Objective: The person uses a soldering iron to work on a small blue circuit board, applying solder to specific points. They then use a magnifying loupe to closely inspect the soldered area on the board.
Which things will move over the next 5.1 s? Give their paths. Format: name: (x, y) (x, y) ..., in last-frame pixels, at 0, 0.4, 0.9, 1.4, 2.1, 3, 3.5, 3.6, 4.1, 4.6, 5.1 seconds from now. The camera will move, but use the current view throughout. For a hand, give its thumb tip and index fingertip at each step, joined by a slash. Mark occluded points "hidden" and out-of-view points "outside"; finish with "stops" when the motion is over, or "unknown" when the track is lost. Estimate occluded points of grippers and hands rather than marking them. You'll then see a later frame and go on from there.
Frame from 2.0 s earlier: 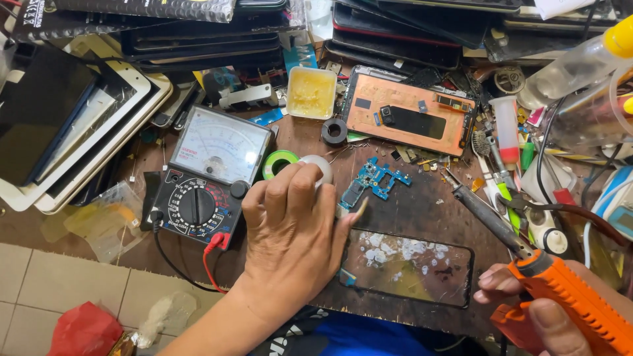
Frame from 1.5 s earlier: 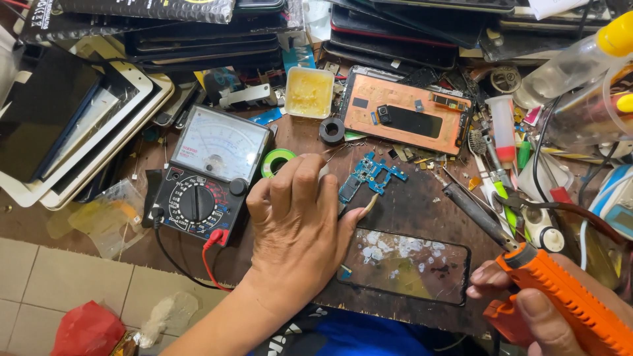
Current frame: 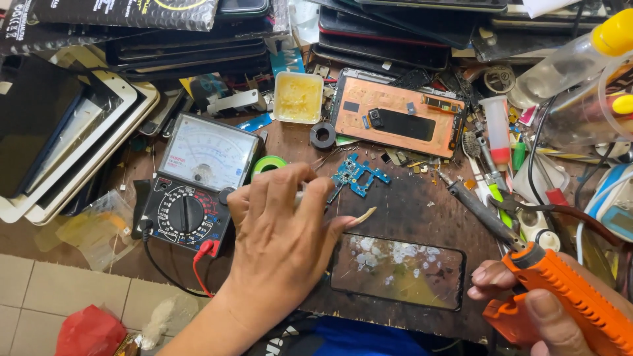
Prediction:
orange soldering iron: (544, 274) (544, 262) (541, 252) (524, 229) (523, 216) (519, 181) (487, 238) (472, 239) (461, 230) (449, 226) (447, 224)
small blue circuit board: (338, 184) (339, 179) (343, 183) (342, 172) (344, 178) (394, 172) (355, 148) (354, 146) stops
left hand: (351, 215)/(326, 190) (364, 200)/(312, 171) (344, 191)/(321, 198) (362, 188)/(326, 164) (363, 194)/(335, 163) (357, 175)/(370, 162) (335, 163)/(344, 156) (336, 160)/(342, 155) stops
right hand: (539, 291)/(495, 278) (547, 288)/(502, 278) (540, 267)/(503, 266) (528, 244)/(494, 243) (523, 231)/(489, 231) (461, 191)/(469, 184) (480, 245)/(454, 236) (463, 250)/(441, 240) (455, 242)/(430, 251) (441, 235)/(422, 249) (440, 232)/(422, 250)

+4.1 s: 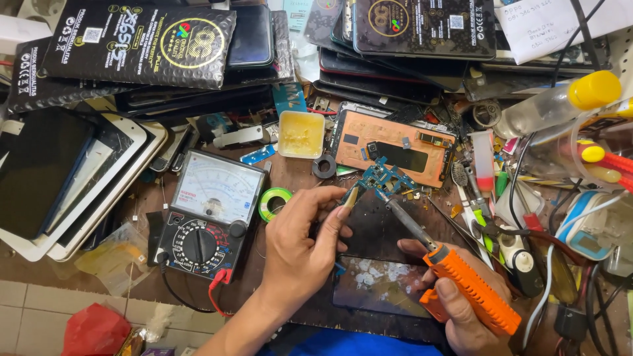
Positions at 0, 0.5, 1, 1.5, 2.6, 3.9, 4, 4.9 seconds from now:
orange soldering iron: (450, 267) (440, 262) (438, 260) (439, 260) (438, 260) (437, 259) (438, 259) (463, 275)
right hand: (445, 282)/(423, 282) (433, 273)/(417, 279) (433, 269)/(416, 280) (431, 268)/(415, 281) (431, 268)/(415, 258) (429, 267)/(413, 280) (430, 268)/(414, 279) (453, 289)/(429, 251)

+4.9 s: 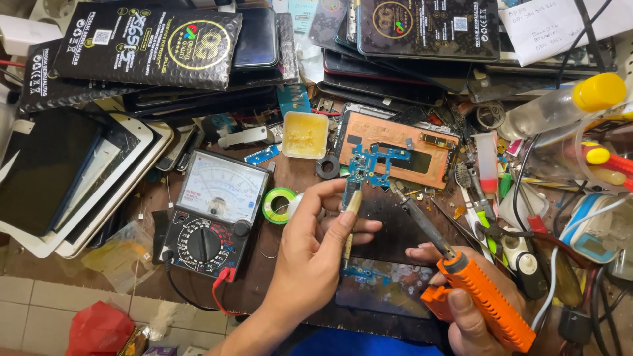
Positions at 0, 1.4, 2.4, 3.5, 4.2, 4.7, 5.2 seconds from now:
orange soldering iron: (465, 276) (445, 266) (442, 269) (442, 268) (443, 268) (443, 269) (470, 287)
small blue circuit board: (353, 191) (364, 207) (363, 214) stops
left hand: (350, 211)/(351, 186) (352, 222)/(348, 206) stops
right hand: (455, 290)/(431, 252) (434, 277)/(418, 271) (431, 281)/(414, 263) (432, 280)/(414, 264) (431, 279)/(412, 263) (431, 280)/(412, 262) (461, 305)/(439, 293)

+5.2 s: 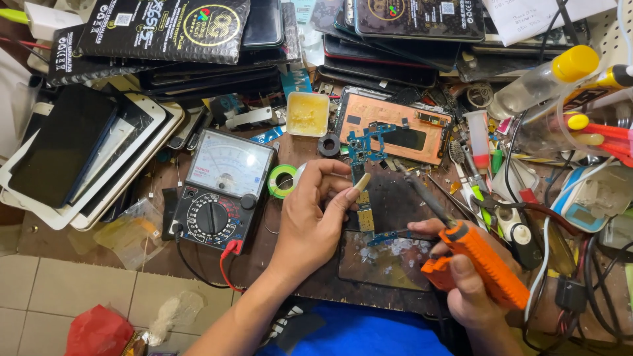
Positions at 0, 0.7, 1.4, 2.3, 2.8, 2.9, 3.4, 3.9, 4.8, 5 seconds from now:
orange soldering iron: (466, 242) (457, 232) (448, 229) (446, 228) (446, 228) (446, 228) (445, 228) (445, 228) (453, 231) (451, 230)
right hand: (457, 256)/(437, 253) (448, 245)/(435, 251) (437, 239)/(415, 230) (436, 239)/(415, 232) (436, 239)/(417, 234) (435, 239)/(415, 232) (434, 240)/(414, 231) (436, 239)/(417, 238) (444, 243)/(426, 247) (440, 242)/(419, 235)

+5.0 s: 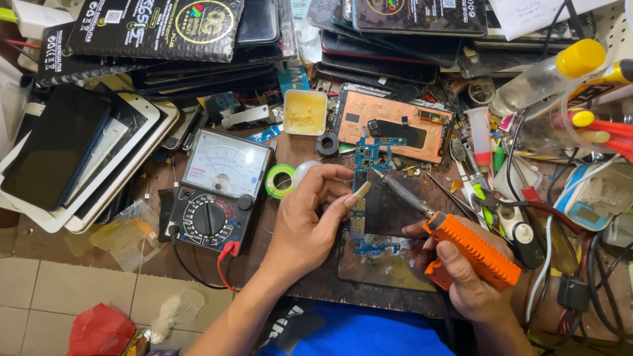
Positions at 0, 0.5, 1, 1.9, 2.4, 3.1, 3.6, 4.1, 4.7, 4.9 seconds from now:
right hand: (440, 243)/(419, 236) (435, 240)/(414, 231) (434, 240)/(413, 230) (434, 239)/(414, 232) (435, 239)/(417, 240) (435, 240)/(417, 238) (435, 238)/(415, 233) (446, 245)/(428, 250) (438, 241)/(415, 231) (437, 239)/(415, 231)

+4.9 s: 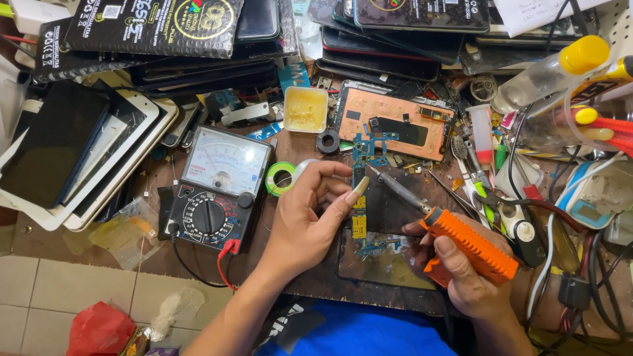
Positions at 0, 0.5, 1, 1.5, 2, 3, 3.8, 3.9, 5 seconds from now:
right hand: (438, 238)/(416, 230) (436, 236)/(418, 236) (435, 236)/(418, 239) (437, 236)/(422, 242) (434, 236)/(416, 234) (447, 243)/(426, 244) (436, 238)/(416, 232) (434, 237)/(413, 227) (435, 238)/(412, 229)

